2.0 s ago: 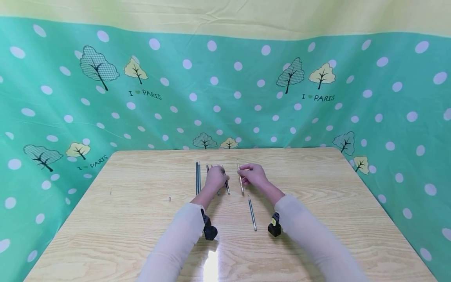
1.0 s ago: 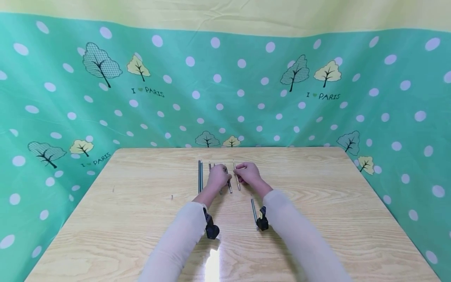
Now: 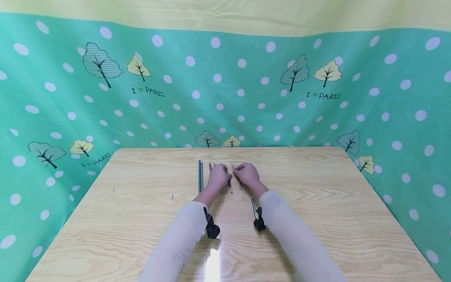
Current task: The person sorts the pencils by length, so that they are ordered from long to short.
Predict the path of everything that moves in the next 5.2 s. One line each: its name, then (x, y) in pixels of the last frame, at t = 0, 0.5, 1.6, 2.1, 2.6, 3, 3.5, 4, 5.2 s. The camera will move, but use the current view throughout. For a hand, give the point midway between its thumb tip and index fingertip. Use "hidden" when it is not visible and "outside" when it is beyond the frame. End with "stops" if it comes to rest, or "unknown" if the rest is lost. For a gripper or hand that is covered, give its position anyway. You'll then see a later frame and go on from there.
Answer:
teal striped pencil: (254, 211) (254, 211) (254, 211) (254, 211) (254, 211) (254, 211) (255, 213) (253, 211) (245, 207)
left hand: (226, 172) (226, 172) (236, 174) (241, 185) (245, 201) (250, 208) (252, 209) (251, 207) (245, 205)
right hand: (232, 172) (233, 172) (246, 170) (256, 177) (268, 186) (273, 196) (271, 200) stops

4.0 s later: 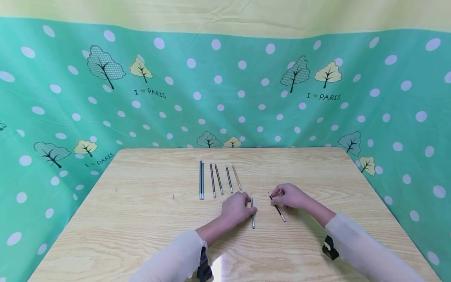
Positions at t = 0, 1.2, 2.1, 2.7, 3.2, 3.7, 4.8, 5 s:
teal striped pencil: (253, 211) (245, 207) (242, 206) (240, 204) (240, 202) stops
black pencil: (278, 208) (280, 206) (274, 202) (266, 201) (258, 199) (253, 201) stops
left hand: (251, 207) (245, 205) (241, 202) (239, 198) (238, 196) stops
right hand: (270, 201) (272, 202) (267, 197) (259, 193) (253, 192) (248, 193) stops

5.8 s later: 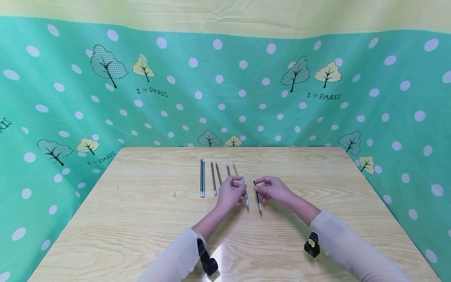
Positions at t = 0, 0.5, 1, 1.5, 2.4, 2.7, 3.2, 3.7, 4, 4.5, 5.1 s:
teal striped pencil: (245, 192) (247, 181) (246, 174) stops
black pencil: (258, 196) (259, 195) (259, 194) (259, 193) (262, 189) (264, 187) (265, 182) (263, 178) (263, 175) (259, 173) (256, 173)
left hand: (242, 182) (244, 173) (242, 166) (244, 166) (243, 168) (243, 169) stops
right hand: (253, 187) (254, 186) (254, 186) (254, 186) (258, 180) (260, 177) (261, 171) (260, 167) (259, 166) (255, 165) (251, 165)

